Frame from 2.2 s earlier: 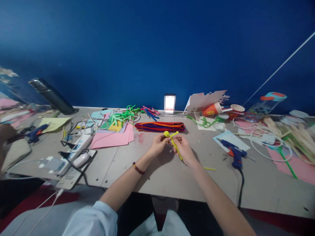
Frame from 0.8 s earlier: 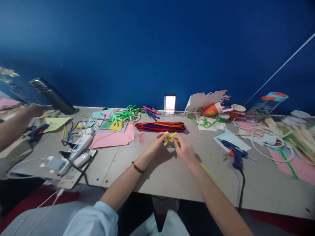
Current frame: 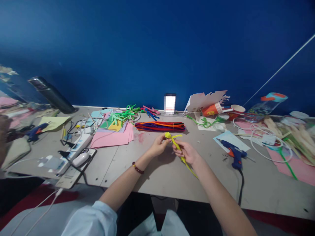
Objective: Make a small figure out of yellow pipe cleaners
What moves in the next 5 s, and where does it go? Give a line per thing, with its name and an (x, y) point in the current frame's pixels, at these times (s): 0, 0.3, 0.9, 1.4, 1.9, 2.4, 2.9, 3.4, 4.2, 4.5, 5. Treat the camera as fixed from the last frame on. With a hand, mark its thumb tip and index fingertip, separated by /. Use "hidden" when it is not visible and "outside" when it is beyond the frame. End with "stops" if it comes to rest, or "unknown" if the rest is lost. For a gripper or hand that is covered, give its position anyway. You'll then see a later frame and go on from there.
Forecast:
yellow pipe cleaner figure: (174, 142) (175, 136) (170, 137) (172, 145) (171, 137) (169, 138) (170, 138) (174, 143) (170, 139) (169, 138) (173, 144)
left hand: (173, 139)/(172, 140) (163, 129)/(168, 133) (172, 138)/(170, 139) (172, 145)/(171, 145) (164, 128)/(170, 139) (171, 137)/(169, 140) (173, 140)/(170, 139) (172, 142)/(172, 143) (171, 136)/(170, 139) (172, 138)/(171, 140) (172, 144)/(172, 145)

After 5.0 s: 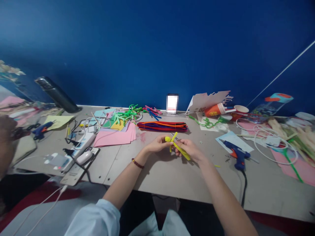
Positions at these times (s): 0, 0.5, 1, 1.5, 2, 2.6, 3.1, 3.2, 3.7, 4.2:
yellow pipe cleaner figure: (175, 144) (176, 136) (172, 139) (171, 138) (172, 141) (171, 140) (171, 140) (172, 140) (170, 139) (172, 138)
left hand: (174, 144)/(174, 145) (170, 132)/(170, 140) (173, 137)/(170, 137) (172, 138)/(172, 136) (173, 139)/(175, 138) (172, 136)/(172, 137) (171, 136)/(172, 137) stops
right hand: (173, 141)/(174, 147) (179, 137)/(177, 137) (175, 140)/(171, 139) (175, 138)/(172, 138) (172, 140)/(171, 141) (174, 141)/(171, 141) (175, 140)/(171, 139) (175, 139)/(172, 139) (170, 140)/(167, 141) (175, 139)/(173, 141)

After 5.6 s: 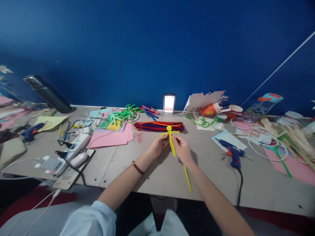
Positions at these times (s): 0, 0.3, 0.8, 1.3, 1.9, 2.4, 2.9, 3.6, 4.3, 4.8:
right hand: (172, 138)/(170, 138) (173, 139)/(170, 139) (170, 139)/(167, 139) (172, 138)/(170, 139) (171, 139)/(167, 140) (169, 138)/(167, 143) (171, 140)/(169, 141) (169, 139)/(167, 144) (172, 140)/(170, 140) (169, 139)/(168, 143)

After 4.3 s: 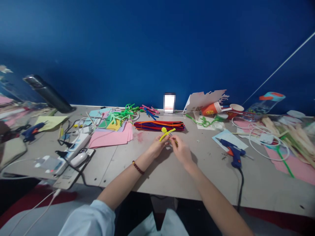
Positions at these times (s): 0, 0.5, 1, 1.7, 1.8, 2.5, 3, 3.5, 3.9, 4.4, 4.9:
left hand: (170, 136)/(170, 137) (169, 137)/(173, 137) (170, 136)/(170, 138) (168, 136)/(170, 137) (168, 137)/(171, 138) (171, 137)/(170, 137) (169, 137)/(171, 138) (170, 135)/(170, 137) (170, 136)/(169, 136) (170, 138)/(172, 140) (174, 141)/(172, 138)
right hand: (172, 140)/(170, 140) (170, 139)/(168, 143) (174, 138)/(172, 139) (170, 140)/(168, 142) (170, 140)/(168, 144) (171, 140)/(168, 141) (169, 139)/(166, 141) (170, 139)/(167, 141) (171, 140)/(168, 140) (169, 140)/(165, 148) (174, 138)/(172, 139)

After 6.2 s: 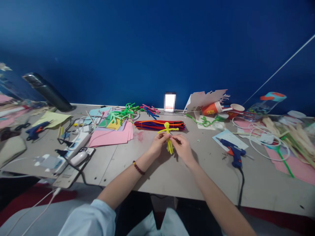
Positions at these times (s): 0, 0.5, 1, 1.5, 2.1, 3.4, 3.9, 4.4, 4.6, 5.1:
left hand: (170, 135)/(168, 136) (171, 136)/(171, 137) (170, 133)/(173, 135) (170, 134)/(169, 135) (171, 136)/(173, 138) (171, 137)/(173, 139) (171, 135)/(174, 137) (171, 135)/(170, 136) stops

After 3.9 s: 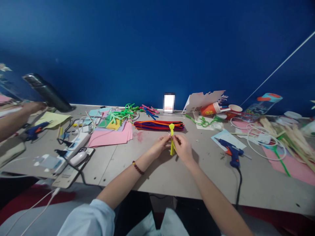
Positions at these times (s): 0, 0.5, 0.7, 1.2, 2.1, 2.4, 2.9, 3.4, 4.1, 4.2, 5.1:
yellow pipe cleaner figure: (172, 136) (169, 139) (169, 140) (170, 139) (166, 138) (166, 138) (167, 138) (168, 138) (168, 139) (168, 139) (172, 133)
left hand: (171, 135)/(173, 138) (170, 136)/(170, 136) (170, 137)/(170, 137) (170, 136)/(170, 135) (167, 133)/(167, 135) (168, 135)/(168, 136) (169, 134)/(171, 136) (170, 135)/(168, 135) (169, 135)/(170, 136) (169, 135)/(171, 138) (171, 136)/(172, 138)

